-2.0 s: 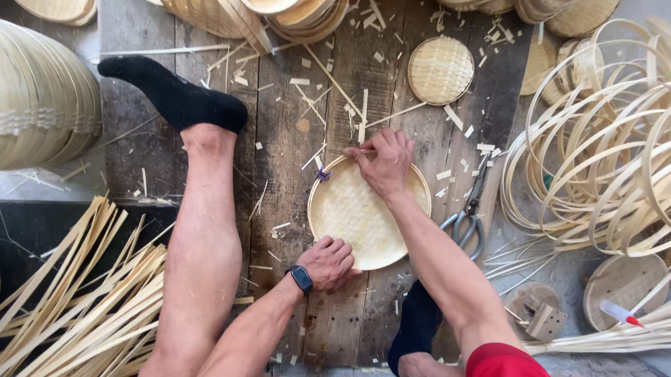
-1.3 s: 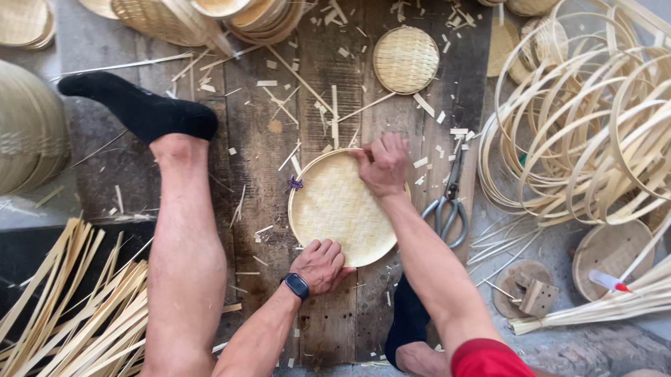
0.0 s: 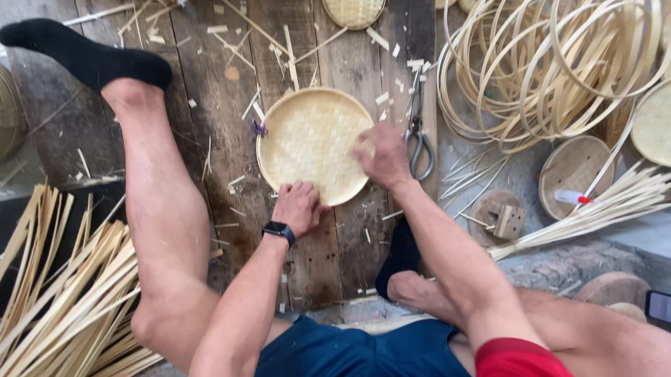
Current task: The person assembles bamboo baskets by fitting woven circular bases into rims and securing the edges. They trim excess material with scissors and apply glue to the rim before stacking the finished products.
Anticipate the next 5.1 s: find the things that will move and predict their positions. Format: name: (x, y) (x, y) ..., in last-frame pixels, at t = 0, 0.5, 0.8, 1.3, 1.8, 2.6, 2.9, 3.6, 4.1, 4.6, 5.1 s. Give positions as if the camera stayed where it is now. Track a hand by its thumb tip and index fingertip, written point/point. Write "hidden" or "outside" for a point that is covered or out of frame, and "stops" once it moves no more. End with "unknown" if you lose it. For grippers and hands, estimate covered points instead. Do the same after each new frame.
pale woven bamboo tray: (316, 147) (317, 143) (315, 142) (315, 142) (316, 142) (321, 141) (324, 146) (310, 140) (306, 144) (330, 147) (339, 162)
left hand: (325, 205)/(315, 201) (325, 205)/(317, 204) (326, 203)/(316, 204) (326, 204)/(317, 201) (283, 186)/(277, 196) (280, 178)/(276, 189) (281, 177)/(277, 187) (329, 197)/(320, 193) (336, 197)/(325, 195) (325, 220)/(321, 207) (334, 224)/(327, 218)
right hand: (353, 153)/(362, 142) (349, 200)/(350, 195) (347, 197)/(348, 193) (342, 199)/(348, 188) (311, 208)/(329, 201) (305, 209)/(325, 202) (314, 212)/(328, 204) (377, 190)/(383, 189) (351, 176)/(358, 185) (369, 194)/(370, 183) (368, 224)/(373, 206)

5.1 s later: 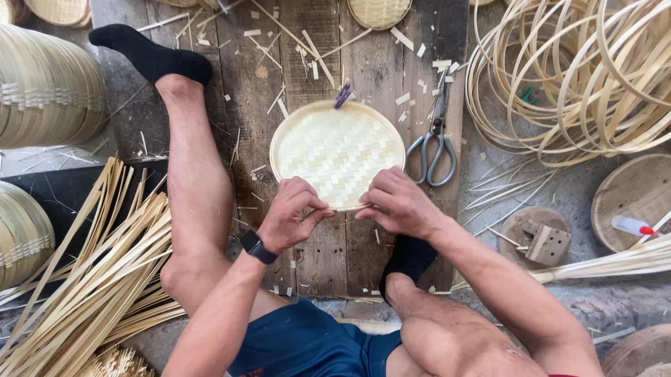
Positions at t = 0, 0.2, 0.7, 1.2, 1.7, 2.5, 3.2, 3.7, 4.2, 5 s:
pale woven bamboo tray: (338, 155) (329, 142) (326, 140) (322, 143) (322, 138) (313, 135) (319, 144) (314, 142) (324, 136) (324, 148)
purple clip: (343, 95) (343, 95) (343, 95) (343, 95) (343, 95) (361, 144) (382, 226) (349, 249) stops
left hand: (328, 214)/(320, 207) (313, 200)/(316, 196) (343, 202)/(334, 203) (332, 201)/(338, 195) (338, 194)/(330, 194) (311, 195)/(321, 193) (340, 203)/(331, 201) (340, 202)/(329, 200) (341, 197)/(331, 195) (275, 149)/(262, 141)
right hand: (360, 219)/(366, 201) (378, 195)/(376, 174) (360, 195)/(368, 190) (383, 170)/(375, 156) (351, 191)/(360, 184) (383, 159)/(370, 142) (379, 223)/(374, 198) (360, 181)/(368, 172) (359, 186)/(364, 175) (373, 168)/(383, 155)

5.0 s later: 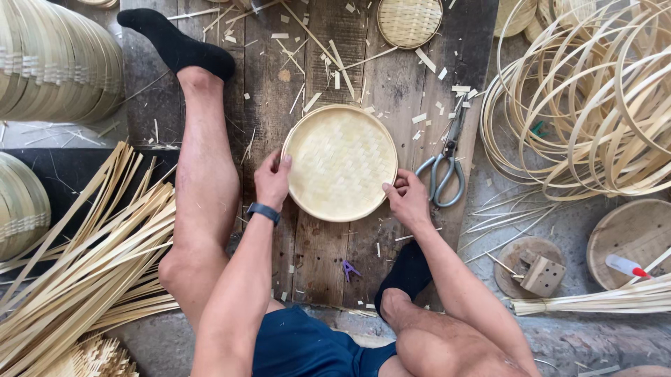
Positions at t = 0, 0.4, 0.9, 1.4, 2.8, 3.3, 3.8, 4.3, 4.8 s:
pale woven bamboo tray: (340, 162) (349, 160) (368, 174) (360, 157) (357, 167) (431, 172) outside stops
left hand: (289, 158)/(277, 148) (292, 175)/(288, 156) (353, 190)/(359, 173) (286, 166)/(310, 154) (309, 184)/(324, 174) (358, 206)/(349, 185) (373, 253)/(377, 245) (435, 237)/(431, 235) (55, 186)/(51, 181)
right hand: (386, 186)/(396, 174) (409, 174)/(430, 144) (413, 180)/(410, 169) (447, 184)/(435, 165) (449, 182)/(438, 170) (567, 217)/(551, 224) (624, 256)/(604, 246) (446, 247)/(439, 226) (606, 143)/(610, 121)

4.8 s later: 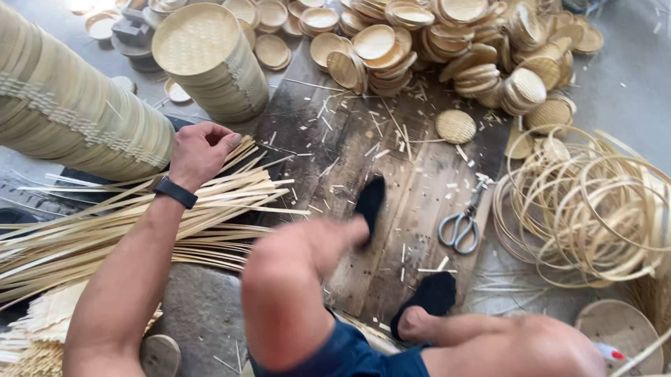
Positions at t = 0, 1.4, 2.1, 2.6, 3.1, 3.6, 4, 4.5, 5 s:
purple clip: hidden hidden (467, 250) (424, 253) (424, 240) (426, 226) (428, 214) (408, 167) (401, 154)
bamboo rim hoop: hidden hidden (417, 210) (390, 202) (392, 200) (390, 203) (392, 196) (392, 198) (388, 187)
right hand: (557, 218)/(558, 208) (609, 232)/(618, 242) (466, 222)/(468, 222) (422, 227)/(433, 216) (423, 222)/(433, 208) (419, 228)/(430, 211) (430, 197)/(431, 195) (411, 166)/(413, 159) (391, 229)/(394, 217)

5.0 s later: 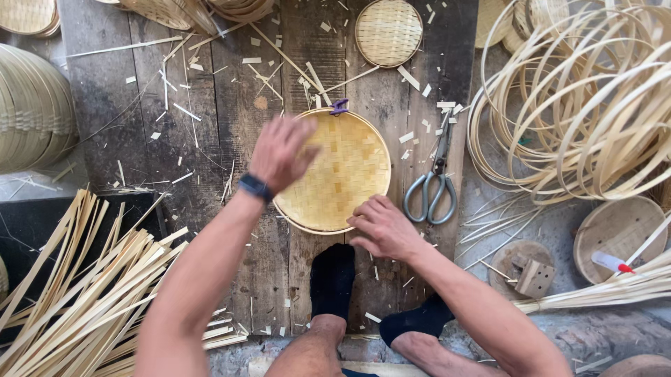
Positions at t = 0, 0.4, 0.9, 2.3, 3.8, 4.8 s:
yellow woven bamboo base: (332, 171) (325, 170) (324, 165) (324, 156) (326, 164) (322, 163)
bamboo rim hoop: (331, 173) (325, 171) (324, 166) (324, 156) (326, 164) (322, 163)
left hand: (319, 154)/(314, 132) (302, 231)/(293, 222) (304, 223)/(291, 215) (304, 218)/(304, 213) (322, 223)/(306, 218) (322, 222)/(309, 217)
right hand: (353, 237)/(353, 220) (346, 231)/(354, 221) (348, 226)/(351, 220) (344, 214)/(345, 212) (299, 121)/(315, 107) (355, 162)/(365, 156)

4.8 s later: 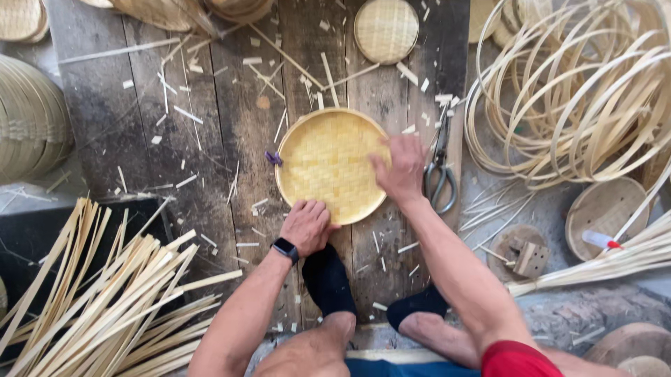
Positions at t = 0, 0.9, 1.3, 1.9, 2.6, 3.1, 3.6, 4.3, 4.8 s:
yellow woven bamboo base: (334, 167) (334, 163) (335, 164) (334, 157) (334, 154) (334, 163) (341, 152) (348, 158) (338, 159)
bamboo rim hoop: (334, 167) (334, 163) (335, 164) (334, 157) (334, 155) (334, 164) (341, 152) (348, 158) (338, 159)
left hand: (337, 225)/(324, 221) (335, 222)/(320, 221) (322, 225)/(315, 219) (326, 218)/(325, 214) (326, 214)/(323, 211) (329, 218)/(321, 209) (307, 191)/(295, 199) (311, 200)/(307, 207) (302, 192)/(293, 202)
right hand: (368, 164)/(377, 157) (356, 216)/(358, 205) (361, 220)/(358, 218) (345, 220)/(345, 214) (343, 216)/(347, 211) (346, 224)/(355, 212) (327, 217)/(348, 211) (336, 228)/(355, 218) (374, 198)/(381, 195)

